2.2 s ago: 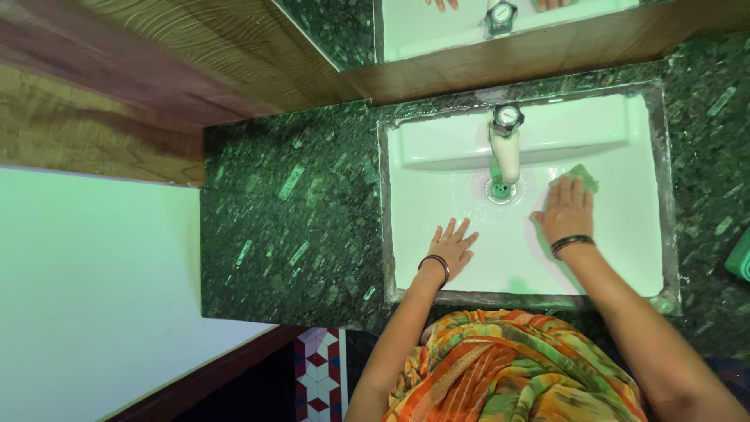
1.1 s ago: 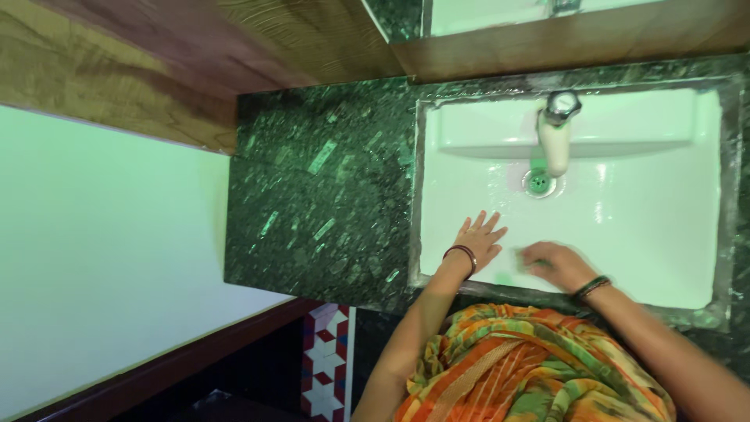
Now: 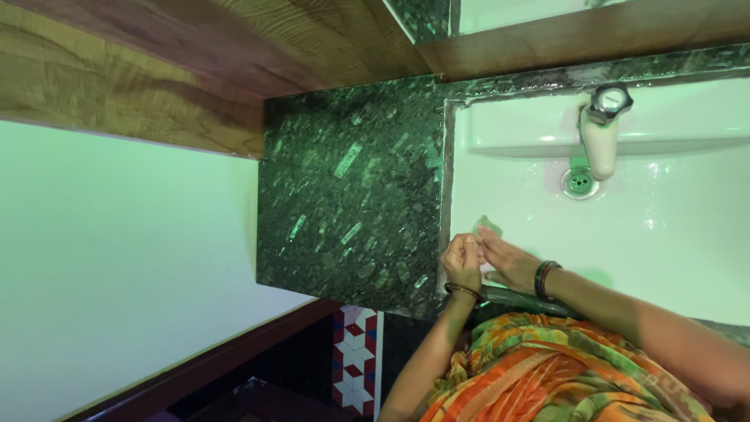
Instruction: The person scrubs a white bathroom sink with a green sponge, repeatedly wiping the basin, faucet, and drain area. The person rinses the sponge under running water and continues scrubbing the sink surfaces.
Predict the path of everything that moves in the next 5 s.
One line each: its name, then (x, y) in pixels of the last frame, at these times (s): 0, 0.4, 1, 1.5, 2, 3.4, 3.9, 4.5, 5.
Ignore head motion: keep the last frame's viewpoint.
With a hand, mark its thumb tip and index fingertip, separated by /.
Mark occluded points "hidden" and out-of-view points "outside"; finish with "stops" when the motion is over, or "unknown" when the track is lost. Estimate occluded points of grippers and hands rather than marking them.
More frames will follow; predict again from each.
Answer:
green sponge: (487, 230) (480, 216) (495, 212) (510, 209) (638, 172) (499, 170) (669, 246) (648, 186) (747, 290)
right hand: (486, 274)/(473, 234) (494, 253)/(469, 223) (495, 251)/(488, 213) (488, 250)/(504, 208) (590, 203)/(625, 163) (487, 211)/(493, 171) (613, 268)/(663, 231) (605, 223)/(647, 179) (676, 316)/(732, 277)

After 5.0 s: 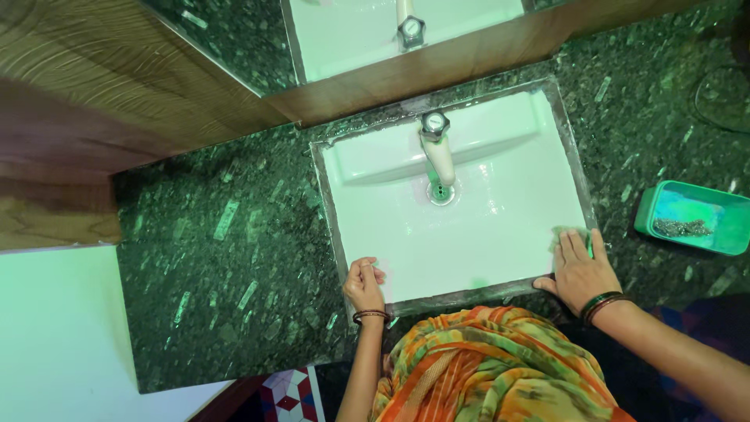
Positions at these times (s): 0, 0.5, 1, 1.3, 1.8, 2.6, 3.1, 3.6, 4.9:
green sponge: (570, 239) (481, 196) (552, 217) (424, 280) (498, 251) (463, 249) (471, 185) (446, 185) (379, 200)
right hand: (536, 275)/(559, 232) (454, 242)/(473, 201) (526, 256)/(539, 215) (432, 306)/(426, 289) (488, 280)/(490, 265) (452, 285)/(450, 259) (455, 230)/(465, 191) (440, 222)/(444, 188) (387, 237)/(382, 199)

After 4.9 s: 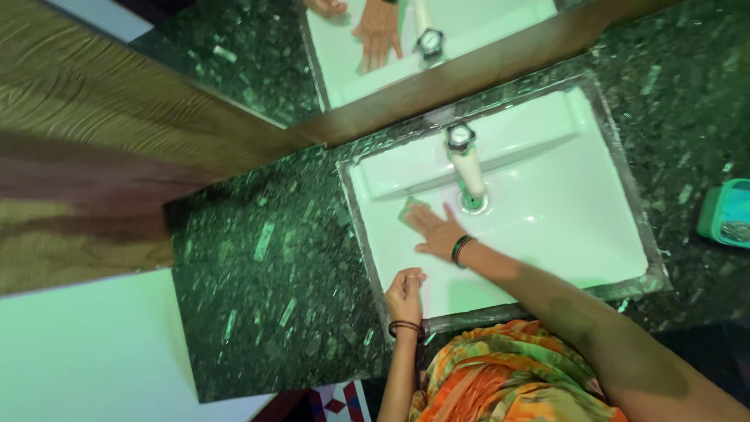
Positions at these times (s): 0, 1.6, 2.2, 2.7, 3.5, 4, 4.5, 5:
green sponge: (414, 212) (527, 158) (507, 171) (516, 165) (458, 183) (397, 202) (383, 216) (499, 177)
left hand: (412, 275)/(418, 271) (412, 273)/(418, 271) (421, 276)/(426, 272) (418, 274)/(423, 270) (425, 273)/(431, 268) (434, 270)/(436, 271) (437, 273)/(440, 271) (430, 273)/(435, 269)
right hand: (423, 249)/(417, 211) (521, 156)/(522, 158) (510, 164)/(506, 172) (521, 162)/(522, 158) (466, 178)/(467, 171) (391, 226)/(393, 203) (392, 231)/(379, 203) (483, 199)/(488, 196)

